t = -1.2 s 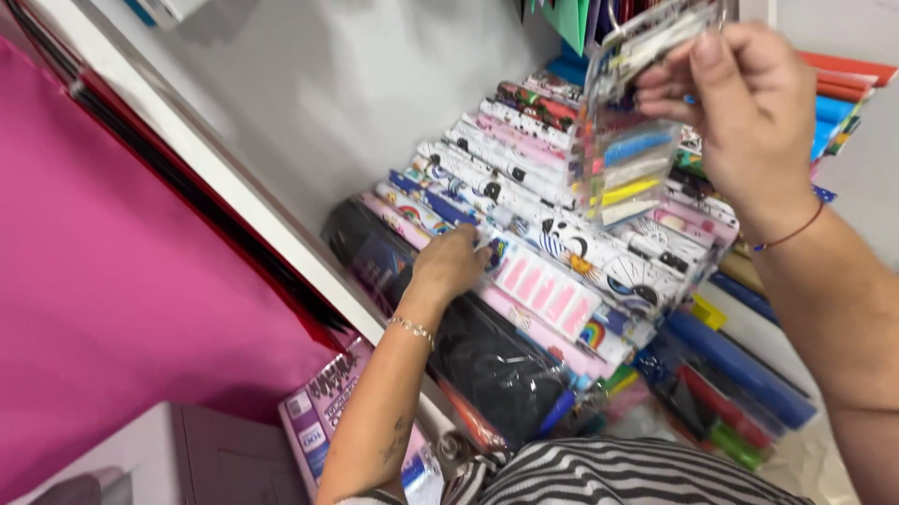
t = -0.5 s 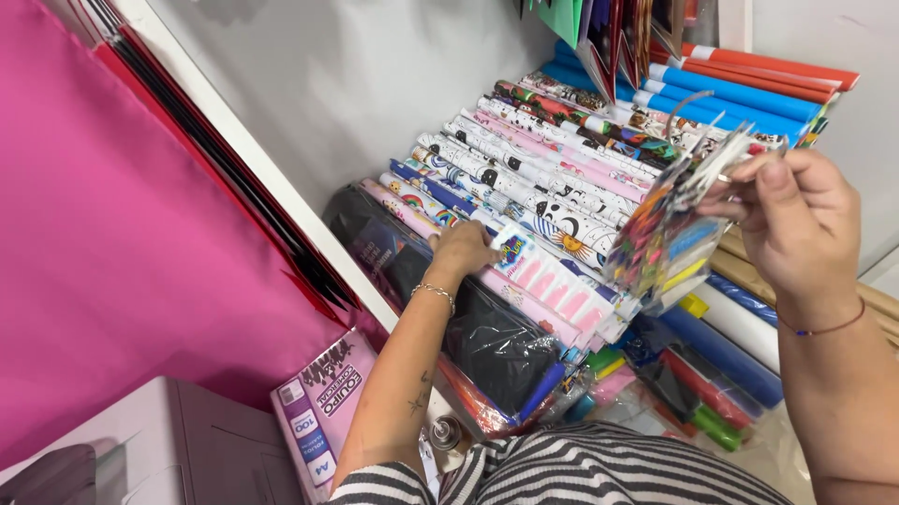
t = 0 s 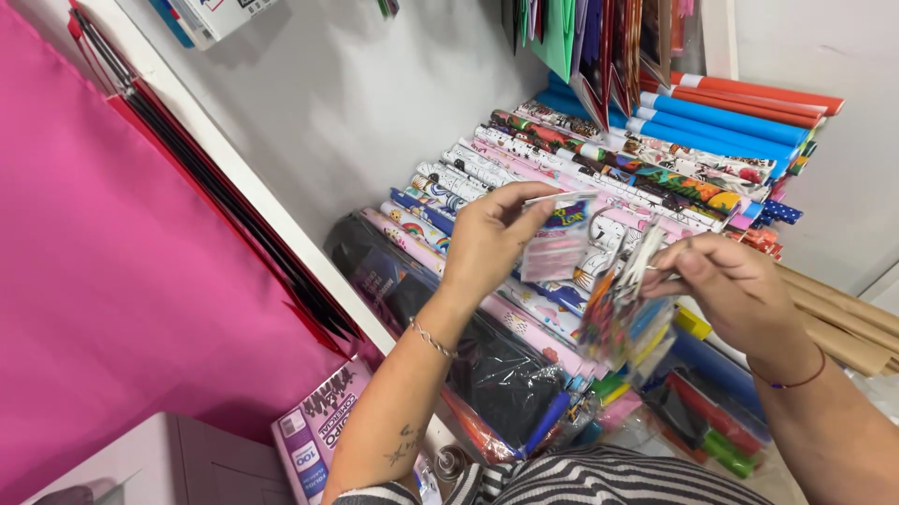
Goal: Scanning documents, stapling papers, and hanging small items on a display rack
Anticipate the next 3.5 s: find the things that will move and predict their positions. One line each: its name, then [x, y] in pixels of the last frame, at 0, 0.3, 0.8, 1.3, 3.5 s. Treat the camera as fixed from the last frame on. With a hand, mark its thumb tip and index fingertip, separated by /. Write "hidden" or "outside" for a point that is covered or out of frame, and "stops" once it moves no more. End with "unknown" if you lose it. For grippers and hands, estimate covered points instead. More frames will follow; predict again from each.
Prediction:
ring of small clear packets with colorful items: [627, 306] [615, 298] [594, 254] [540, 75] outside
small clear packet of pink items: [556, 241] [571, 260] [542, 263] hidden hidden
left hand: [550, 207]/[555, 194] [564, 229]/[583, 208] [559, 225]/[569, 203] outside unknown
right hand: [685, 262]/[658, 268] [664, 246]/[640, 257] [647, 203]/[621, 219] outside outside

